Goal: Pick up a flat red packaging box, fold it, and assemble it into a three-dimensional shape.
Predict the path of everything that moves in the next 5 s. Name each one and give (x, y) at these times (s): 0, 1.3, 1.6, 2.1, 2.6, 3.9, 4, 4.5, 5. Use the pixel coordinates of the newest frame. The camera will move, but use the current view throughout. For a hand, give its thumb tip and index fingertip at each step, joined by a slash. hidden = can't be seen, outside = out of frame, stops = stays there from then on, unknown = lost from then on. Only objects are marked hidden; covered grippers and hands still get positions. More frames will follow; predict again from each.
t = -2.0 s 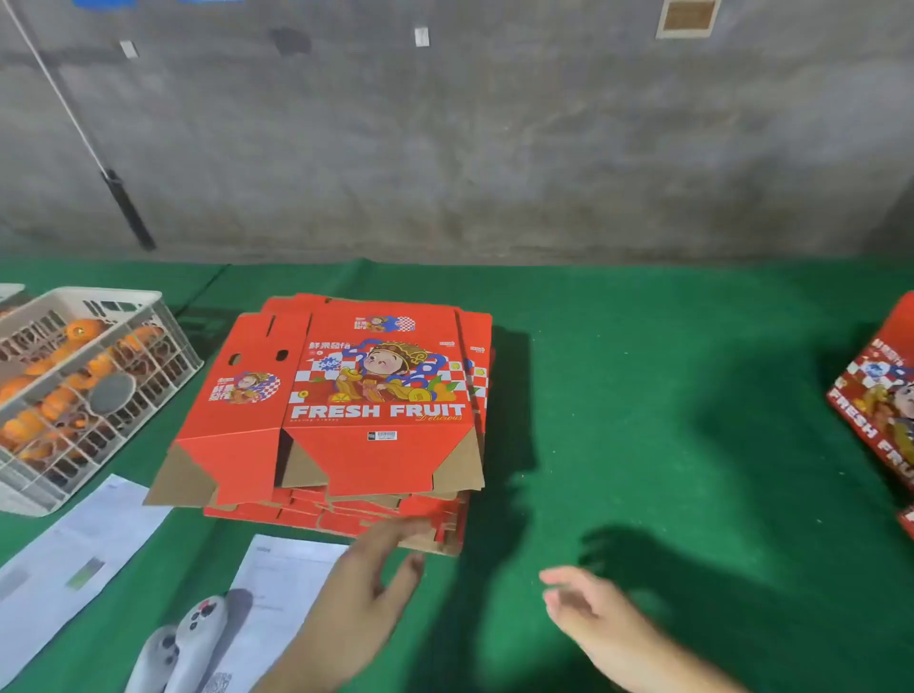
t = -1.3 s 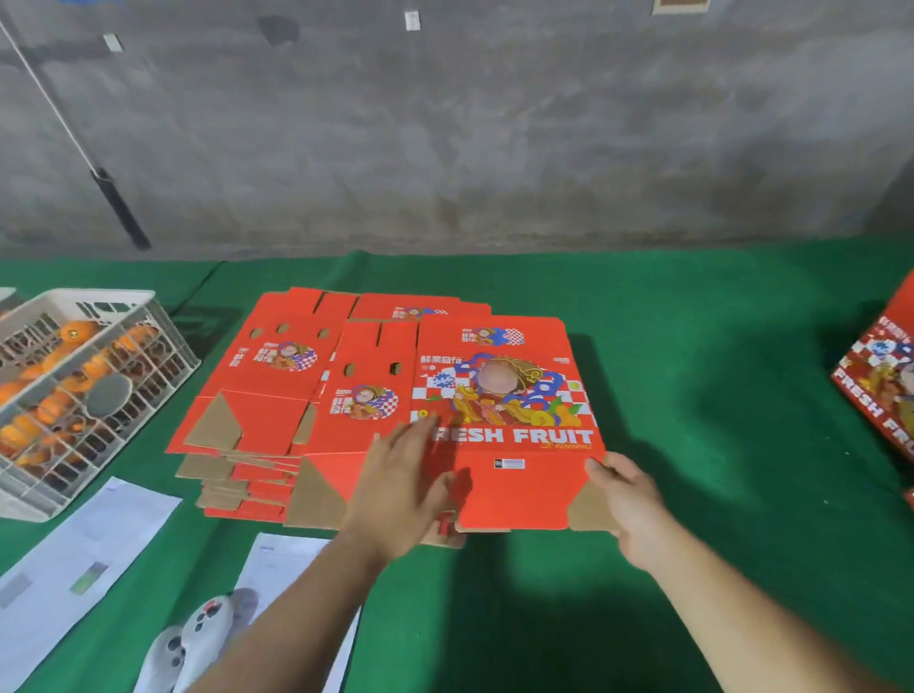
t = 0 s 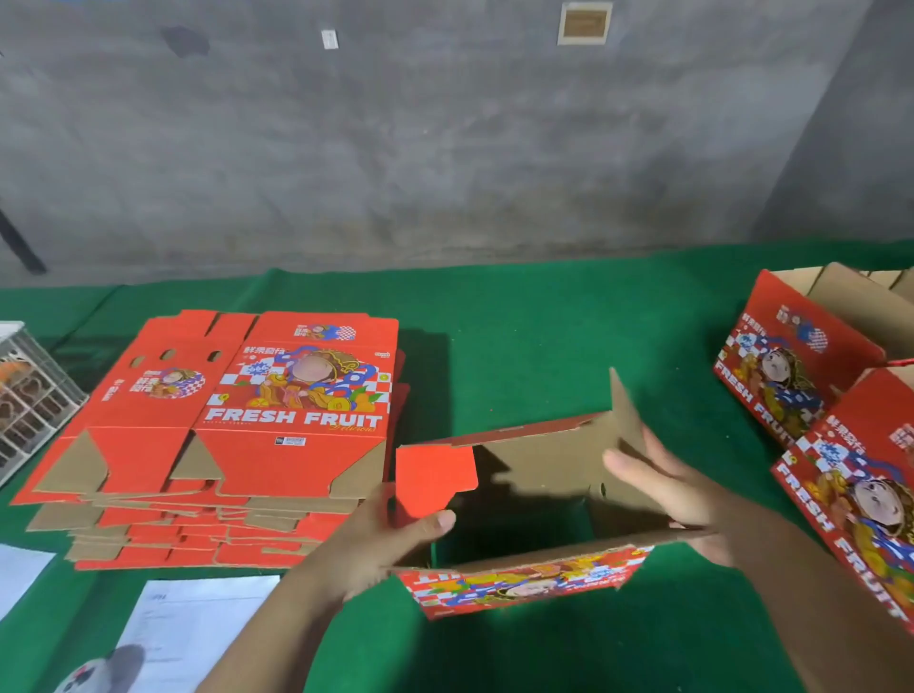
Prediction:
red fruit packaging box: (536, 514) (515, 504) (526, 502) (515, 511) (507, 509) (506, 514) (509, 515) (545, 484) (525, 406)
left hand: (454, 519)/(429, 482) (377, 449)/(386, 410) (410, 438)/(375, 395) (422, 454)/(388, 389) (461, 467)/(464, 429) (487, 469)/(453, 402) (464, 424)/(429, 389) (433, 452)/(432, 435) (455, 473)/(436, 428)
right hand: (598, 459)/(603, 401) (713, 440)/(643, 435) (612, 456)/(641, 488) (557, 429)/(568, 406) (514, 459)/(516, 420) (525, 464)/(555, 425) (534, 445)/(558, 421) (629, 414)/(619, 425) (609, 482)/(604, 438)

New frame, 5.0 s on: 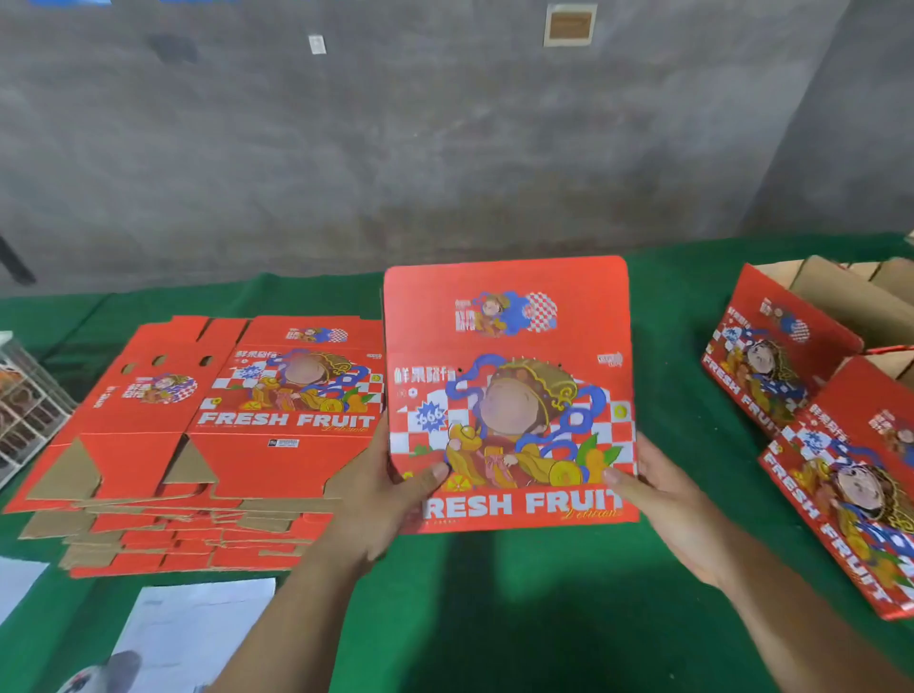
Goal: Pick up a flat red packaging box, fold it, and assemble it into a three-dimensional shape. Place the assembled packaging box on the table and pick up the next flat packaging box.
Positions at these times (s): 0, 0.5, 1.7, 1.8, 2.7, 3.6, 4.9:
red fruit packaging box: (510, 400) (536, 462) (494, 321) (493, 307) (480, 292) stops
red fruit packaging box: (221, 410) (221, 410) (221, 410) (221, 410) (229, 414) (428, 434) (521, 467)
left hand: (445, 468)/(426, 425) (472, 487)/(458, 450) (500, 359)/(468, 332) (492, 342)/(469, 325) (373, 389)/(362, 378) (294, 430)/(289, 438) (405, 433)/(384, 410)
right hand: (595, 473)/(590, 431) (590, 498)/(604, 473) (473, 386)/(520, 351) (475, 333)/(475, 355) (378, 415)/(369, 417) (545, 441)/(542, 436) (631, 423)/(670, 409)

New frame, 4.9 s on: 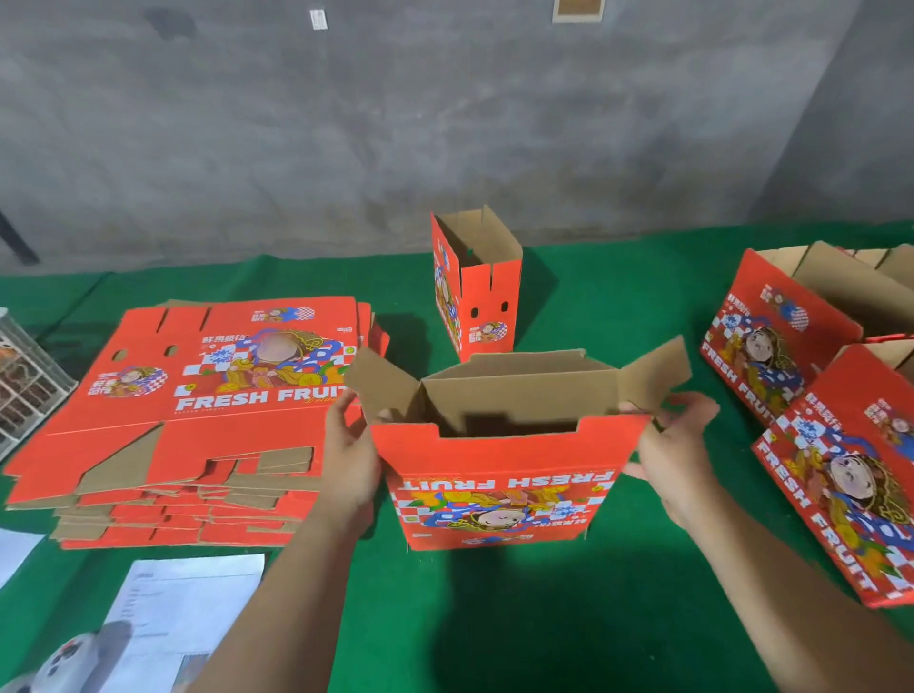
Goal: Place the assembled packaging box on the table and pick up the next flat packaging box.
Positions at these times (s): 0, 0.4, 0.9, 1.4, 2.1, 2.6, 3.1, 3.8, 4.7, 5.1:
red fruit packaging box: (507, 450) (504, 445) (503, 444) (503, 444) (492, 460) (502, 480) (506, 490) (505, 374) (494, 395) (486, 417)
left hand: (388, 413)/(368, 390) (372, 413)/(334, 389) (399, 395)/(358, 374) (402, 427)/(401, 398) (458, 413)/(434, 377) (440, 397)/(445, 395) (465, 447)/(408, 431) (427, 417)/(382, 366) (426, 415)/(399, 399) (509, 480)/(477, 447)
right hand: (618, 407)/(658, 394) (637, 391)/(605, 402) (580, 410)/(601, 396) (508, 427)/(508, 344) (574, 443)/(589, 389) (581, 434)/(581, 452) (521, 459)/(568, 389) (596, 392)/(590, 399) (549, 462)/(571, 407) (499, 517)/(568, 442)

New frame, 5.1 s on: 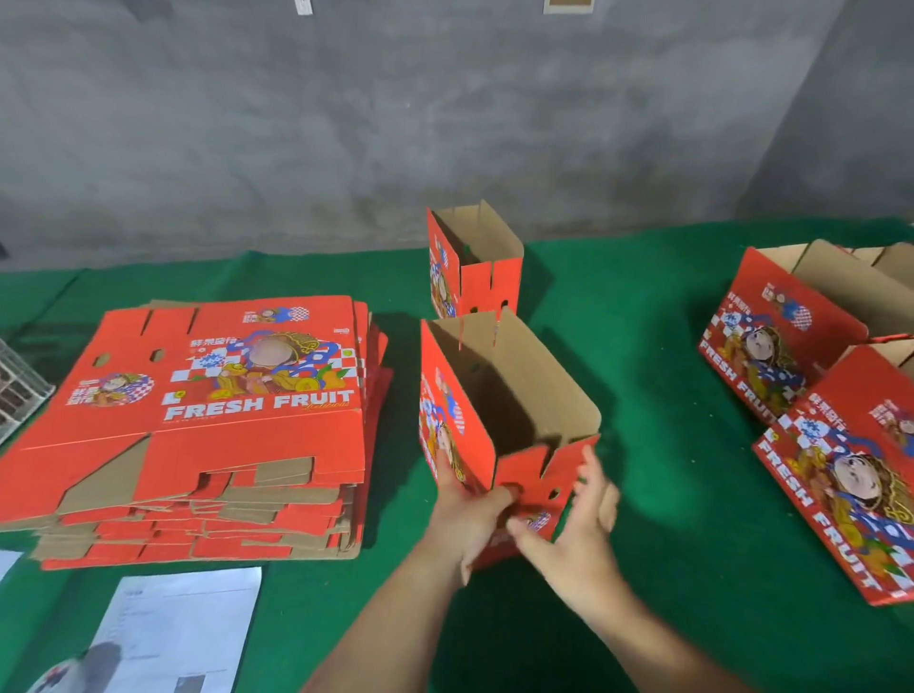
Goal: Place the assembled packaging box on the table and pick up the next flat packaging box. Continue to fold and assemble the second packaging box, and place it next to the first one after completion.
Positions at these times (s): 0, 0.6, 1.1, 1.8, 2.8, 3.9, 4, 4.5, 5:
red fruit packaging box: (503, 429) (440, 358) (430, 264) (419, 276) stops
red fruit packaging box: (196, 402) (196, 402) (196, 402) (202, 396) (392, 423) (552, 445) (540, 487) (480, 467) (458, 424)
left hand: (522, 491)/(486, 455) (452, 410)/(432, 382) (432, 315)/(408, 291) (359, 376)/(346, 359) (260, 417)/(239, 423) (424, 405)/(452, 412) (427, 401)/(458, 413) (476, 471)/(440, 396) (442, 367)/(390, 368)
right hand: (511, 528)/(580, 449) (486, 412)/(480, 387) (453, 315)/(460, 284) (384, 374)/(386, 354) (519, 430)/(512, 420) (666, 338)/(628, 357) (614, 339)/(584, 374) (513, 362)/(518, 379) (468, 444)/(492, 399)

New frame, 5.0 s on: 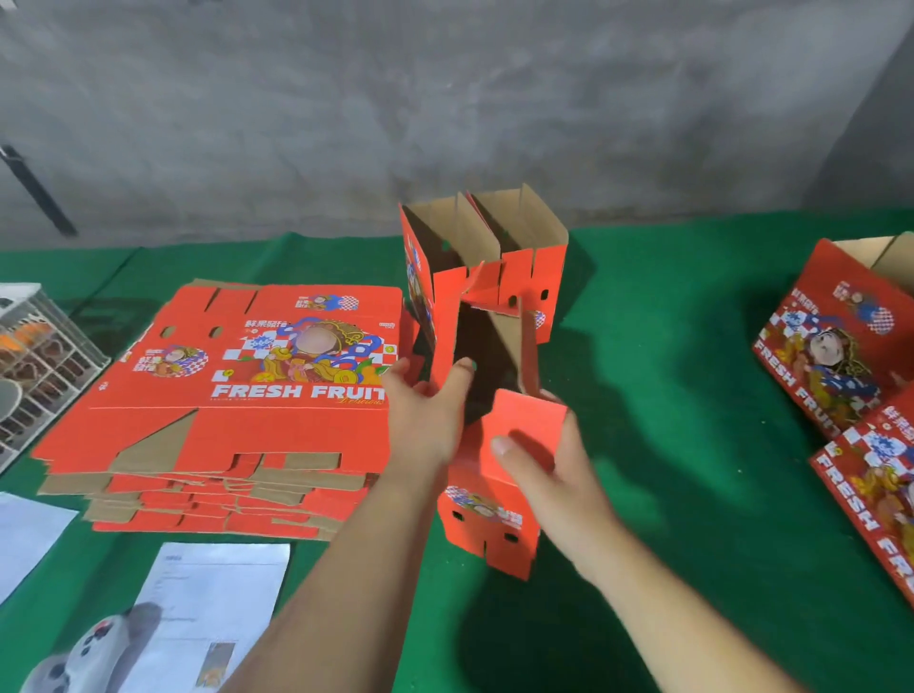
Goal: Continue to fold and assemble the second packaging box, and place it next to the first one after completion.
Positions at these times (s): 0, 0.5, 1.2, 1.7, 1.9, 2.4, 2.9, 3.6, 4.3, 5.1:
red fruit packaging box: (488, 421) (519, 409) (523, 422) (531, 438) (527, 431) (509, 426) (511, 425) (508, 428) (512, 440) (526, 445)
left hand: (474, 362)/(420, 359) (535, 402)/(488, 385) (436, 400)/(449, 398) (419, 412)/(437, 451) (417, 411)/(432, 455) (430, 408)/(370, 365) (434, 426)/(432, 408) (442, 386)/(420, 320) (437, 336)/(433, 379) (419, 360)/(417, 378)
right hand: (497, 446)/(525, 397) (588, 377)/(612, 334) (614, 340)/(638, 298) (619, 366)/(600, 369) (659, 350)/(599, 360) (586, 402)/(618, 358) (517, 388)/(518, 336) (559, 408)/(581, 343) (579, 399)/(574, 378) (572, 347)/(600, 340)

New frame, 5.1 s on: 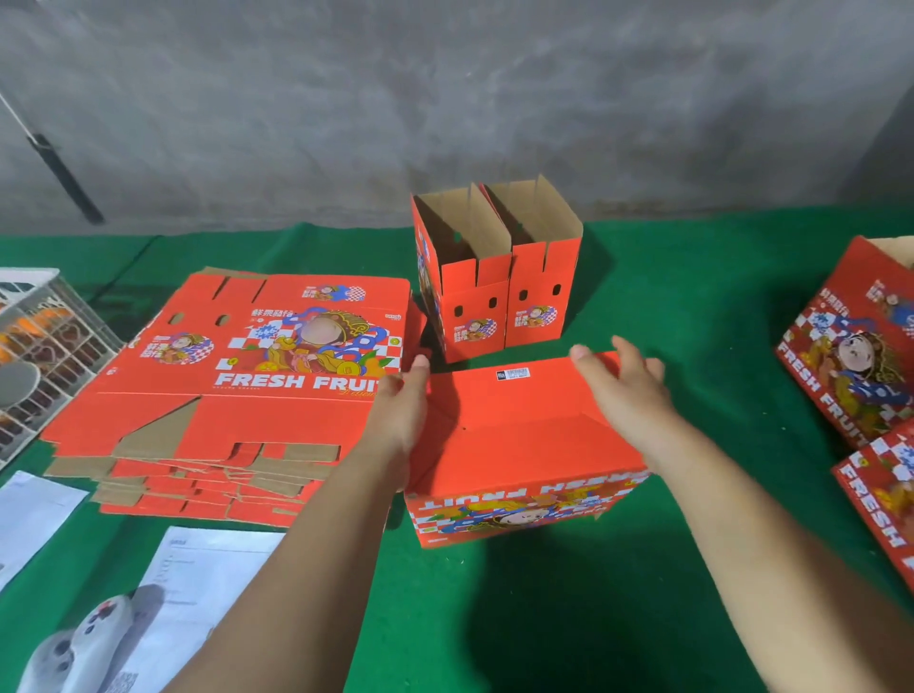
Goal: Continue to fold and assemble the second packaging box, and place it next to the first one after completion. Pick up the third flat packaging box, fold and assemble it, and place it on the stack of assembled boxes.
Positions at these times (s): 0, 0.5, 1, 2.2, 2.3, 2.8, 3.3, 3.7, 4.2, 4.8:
red fruit packaging box: (526, 446) (530, 391) (534, 366) (546, 188) (537, 156) (496, 144) (498, 146) stops
red fruit packaging box: (244, 369) (244, 369) (244, 369) (244, 369) (244, 369) (244, 369) (244, 369) (253, 371) (301, 393) (416, 425)
left hand: (419, 354)/(418, 373) (455, 406)/(429, 367) (456, 424)/(437, 405) (475, 242)/(460, 195) (468, 222)/(440, 162) (453, 180)/(435, 141) (488, 229)/(471, 211) (426, 338)/(439, 314) (386, 465)/(371, 416) (267, 466)/(250, 466)
right hand: (578, 345)/(610, 338) (620, 395)/(608, 392) (613, 429)/(638, 393) (636, 191)/(654, 171) (630, 169)/(649, 138) (552, 163)/(593, 105) (511, 224)/(560, 169) (450, 341)/(439, 293) (419, 427)/(421, 420) (560, 475)/(542, 450)

